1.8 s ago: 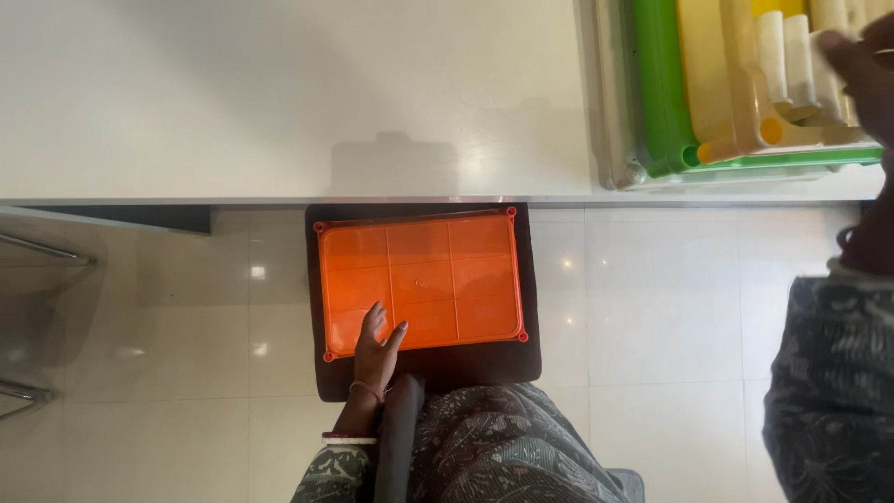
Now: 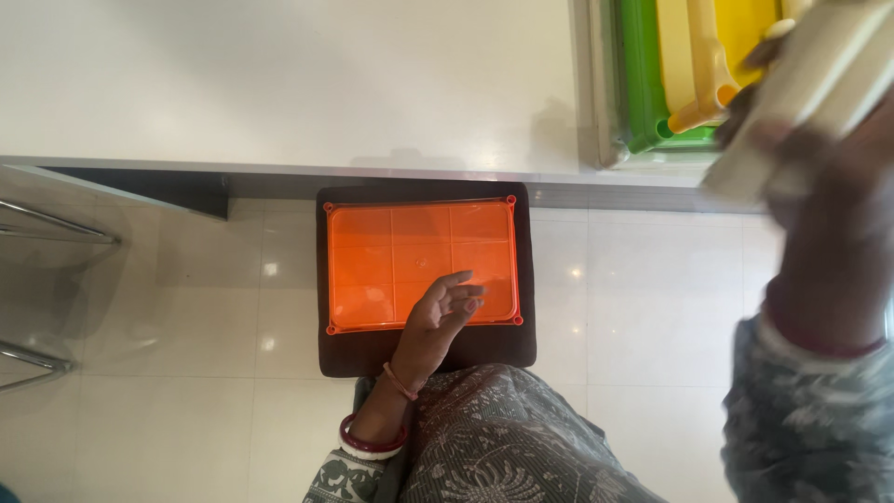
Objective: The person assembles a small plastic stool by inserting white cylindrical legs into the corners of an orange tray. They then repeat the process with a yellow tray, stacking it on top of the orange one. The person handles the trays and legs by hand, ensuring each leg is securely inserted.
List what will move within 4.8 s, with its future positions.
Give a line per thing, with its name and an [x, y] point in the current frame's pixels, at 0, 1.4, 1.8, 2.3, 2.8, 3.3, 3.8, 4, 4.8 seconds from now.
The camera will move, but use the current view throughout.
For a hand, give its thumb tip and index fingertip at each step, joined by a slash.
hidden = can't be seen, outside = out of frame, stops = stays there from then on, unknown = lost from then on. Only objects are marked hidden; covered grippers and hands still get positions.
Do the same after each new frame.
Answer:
orange plastic tray: [422, 264] [422, 264] [416, 264] [422, 248] [421, 235] [421, 231] [419, 243] stops
white cylindrical leg: [782, 98] hidden [546, 340] [548, 322] [549, 318] stops
left hand: [471, 304]/[472, 277] [435, 310]/[415, 297] [434, 328]/[413, 303] [432, 338]/[414, 307] [429, 345]/[414, 308] [430, 344]/[414, 308] stops

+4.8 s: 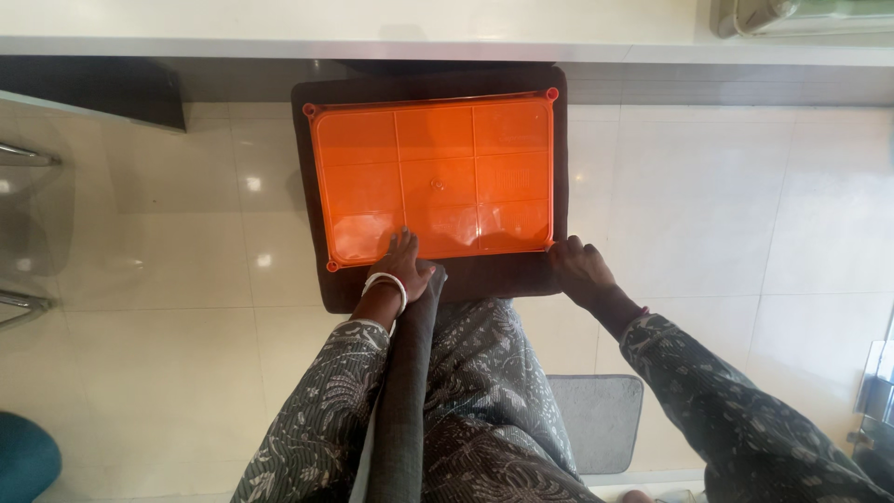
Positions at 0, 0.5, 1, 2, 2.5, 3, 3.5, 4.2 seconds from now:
right hand: [564, 267]/[564, 255] [555, 262]/[557, 253] [556, 251]/[570, 244] [546, 250]/[563, 253] [564, 256]/[569, 251] [549, 265]/[566, 238] outside [805, 188]/[872, 160]

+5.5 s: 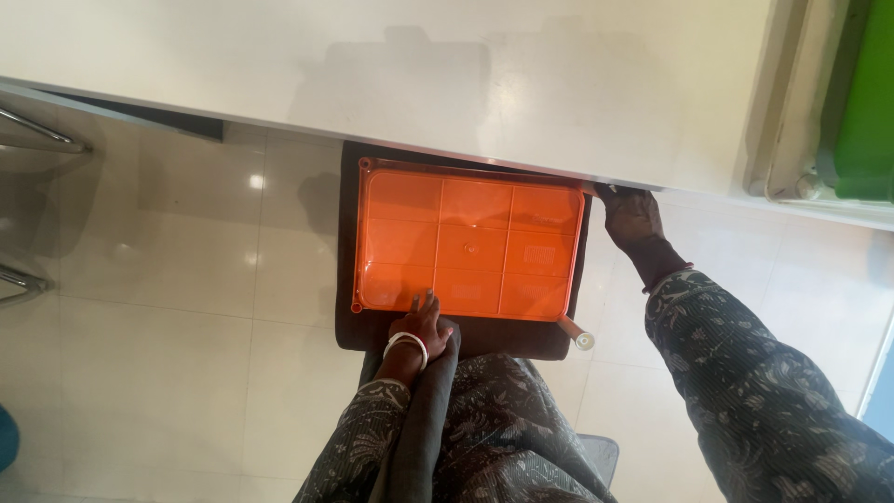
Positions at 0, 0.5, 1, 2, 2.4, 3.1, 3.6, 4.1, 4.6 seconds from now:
white cylindrical leg: [594, 189] [593, 188] [592, 187] [579, 183] [582, 184] [588, 189] [587, 182] [601, 226] [593, 219]
right hand: [610, 198]/[589, 180] [603, 199]/[607, 182] [601, 190]/[606, 181] [579, 187]/[572, 184] [574, 181]/[577, 166] [583, 191]/[600, 171] [581, 182]/[593, 167] [592, 231]/[613, 217] [594, 224]/[606, 222]

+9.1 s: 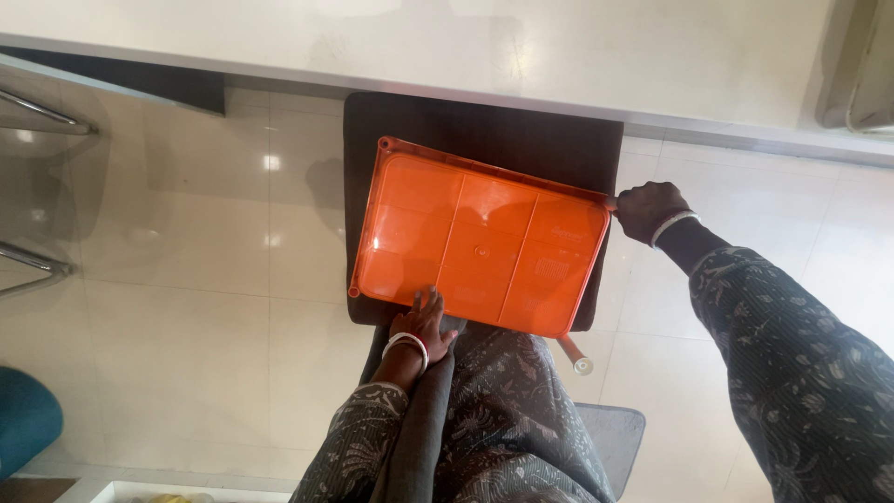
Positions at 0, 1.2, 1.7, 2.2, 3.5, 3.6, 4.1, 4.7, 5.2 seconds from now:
orange plastic tray: [481, 246] [476, 252] [469, 253] [477, 247] [522, 242] [522, 242] stops
white cylindrical leg: [612, 204] [645, 218] stops
white cylindrical leg: hidden hidden hidden outside [441, 156] [440, 155] [432, 148] [421, 146] [408, 147]
left hand: [452, 333]/[437, 291] [448, 334]/[433, 294] [443, 312]/[426, 280] [442, 304]/[419, 273] [452, 311]/[455, 270] [453, 311]/[454, 271] [454, 307]/[456, 267] stops
right hand: [618, 211]/[632, 214] [713, 223]/[708, 226] unknown

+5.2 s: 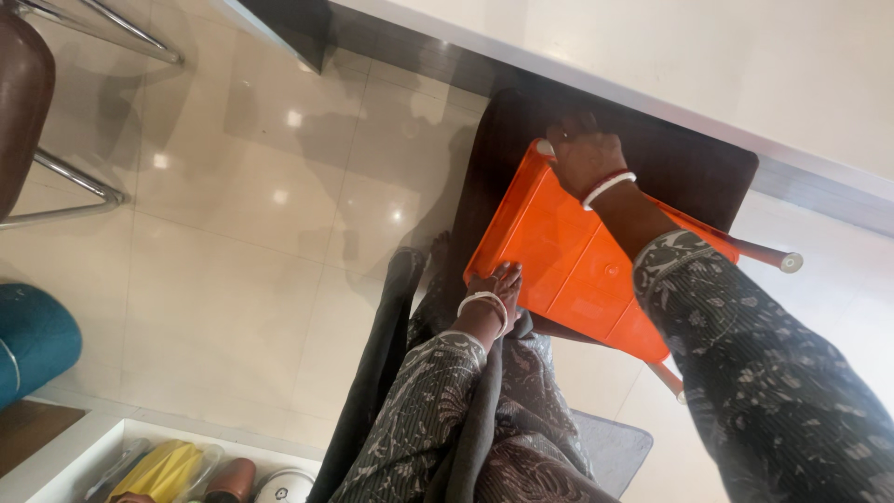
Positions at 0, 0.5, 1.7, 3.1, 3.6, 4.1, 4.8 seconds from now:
orange plastic tray: [601, 258] [598, 255] [600, 264] [583, 268] [563, 251] [577, 252] [637, 221]
white cylindrical leg: [545, 148] [543, 145] [561, 151] [578, 149] stops
white cylindrical leg: hidden hidden hidden hidden hidden outside [557, 250]
left hand: [515, 314]/[520, 274] [515, 312]/[519, 273] [514, 316]/[517, 277] [495, 314]/[490, 275] [507, 303]/[489, 267] [492, 290]/[477, 255] [543, 221]/[561, 197]

